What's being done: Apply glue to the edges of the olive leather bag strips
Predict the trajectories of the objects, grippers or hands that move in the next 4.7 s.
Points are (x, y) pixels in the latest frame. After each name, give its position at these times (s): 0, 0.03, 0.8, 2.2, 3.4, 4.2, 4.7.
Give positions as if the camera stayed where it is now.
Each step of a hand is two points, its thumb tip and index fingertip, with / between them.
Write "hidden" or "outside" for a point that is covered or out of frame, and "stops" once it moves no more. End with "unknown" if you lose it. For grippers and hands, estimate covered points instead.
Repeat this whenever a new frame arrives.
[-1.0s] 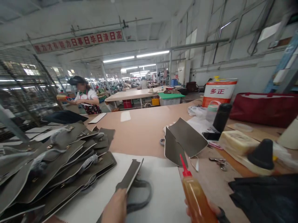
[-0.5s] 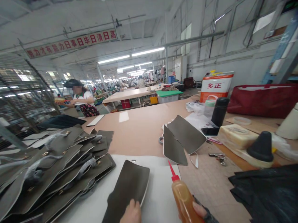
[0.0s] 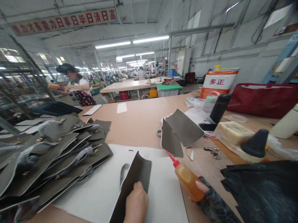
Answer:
glue squeeze bottle with red nozzle: (188, 180) (187, 181) (178, 179) (170, 167) (170, 181) (172, 211) (175, 219)
olive leather bag panel with handle: (132, 189) (133, 190) (131, 192) (130, 192) (129, 193) (128, 199) (127, 199)
right hand: (196, 178)/(191, 174) (195, 180)/(191, 174) (186, 173)/(185, 169) (175, 166)/(176, 158) (177, 180)/(175, 169) (179, 208)/(176, 192) (183, 207)/(177, 198)

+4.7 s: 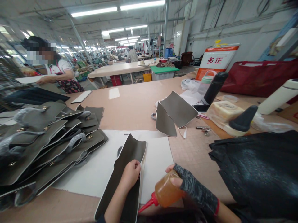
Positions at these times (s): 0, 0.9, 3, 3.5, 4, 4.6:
glue squeeze bottle with red nozzle: (168, 190) (182, 155) hidden hidden (177, 163) (174, 163)
olive leather bag panel with handle: (123, 177) (126, 173) (140, 120) stops
olive leather bag panel with handle: hidden hidden outside outside (118, 178) (123, 177)
left hand: (139, 165)/(141, 168) (139, 171)/(144, 165) (23, 151)/(27, 142) outside (113, 184)/(114, 173) (138, 181)/(138, 179)
right hand: (175, 179)/(170, 172) (189, 156)/(176, 155) unknown

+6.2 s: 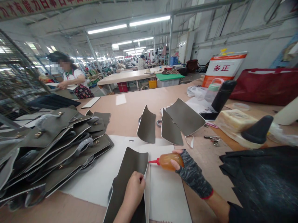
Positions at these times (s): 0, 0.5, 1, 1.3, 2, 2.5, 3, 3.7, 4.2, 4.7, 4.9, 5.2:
glue squeeze bottle with red nozzle: (170, 162) (169, 162) (169, 162) (170, 166) (174, 191) (177, 208) (177, 192) (178, 174) (179, 173) (180, 174) (179, 174) (180, 176)
olive leather bag panel with handle: (129, 186) (129, 186) (128, 186) (128, 187) (128, 192) (127, 193) (129, 190) (148, 187) (139, 185) (144, 187) stops
left hand: (141, 179)/(145, 182) (142, 178)/(145, 181) (142, 178)/(146, 182) (143, 178)/(146, 182) (143, 179)/(146, 182) (144, 179)/(146, 182) (144, 180)/(147, 181) (135, 187)/(136, 176) (127, 185)/(129, 172) (132, 185)/(134, 169) (135, 187)/(138, 168) (138, 185)/(136, 167)
right hand: (174, 161)/(175, 153) (173, 160)/(172, 152) (173, 160)/(172, 152) (176, 164)/(174, 156) (179, 186)/(177, 175) (181, 201)/(178, 189) unknown

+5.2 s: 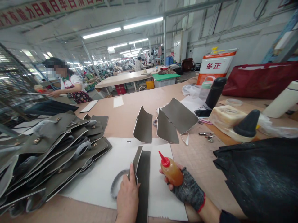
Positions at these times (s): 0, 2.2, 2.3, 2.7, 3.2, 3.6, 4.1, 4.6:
glue squeeze bottle with red nozzle: (172, 172) (170, 174) (171, 174) (171, 174) (166, 172) (161, 166) (155, 162) (156, 166)
olive leather bag panel with handle: (141, 183) (119, 126) stops
olive leather bag panel with handle: hidden (116, 176) (97, 174) (114, 184) (116, 183) (115, 185) stops
left hand: (133, 182)/(131, 165) (113, 193)/(120, 180) (86, 190)/(95, 177) (121, 191)/(123, 177) (129, 179)/(131, 179) (127, 175)/(131, 179) (129, 173)/(131, 179) (130, 173)/(132, 178)
right hand: (175, 162)/(165, 165) (171, 163)/(160, 174) (171, 163)/(161, 174) (172, 163)/(162, 172) (170, 164)/(169, 162) (166, 159)/(167, 153) (158, 162)/(158, 155) (160, 165)/(160, 157)

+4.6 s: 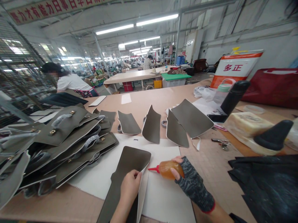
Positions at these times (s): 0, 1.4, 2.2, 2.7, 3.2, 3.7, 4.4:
glue squeeze bottle with red nozzle: (169, 170) (170, 210) (177, 177) (178, 170) (182, 171) (182, 171) (183, 174)
olive leather bag panel with handle: (126, 183) (126, 192) (126, 188) (128, 185) (120, 186) (133, 187) (131, 187)
left hand: (140, 173)/(141, 178) (141, 175)/(141, 178) (116, 174)/(107, 167) (119, 183)/(119, 182) (109, 177)/(107, 172) (123, 182)/(127, 166) (129, 184)/(139, 171)
right hand: (174, 169)/(174, 161) (174, 200)/(173, 192) (182, 172)/(171, 171) (181, 167)/(174, 167) (186, 167)/(177, 167) stops

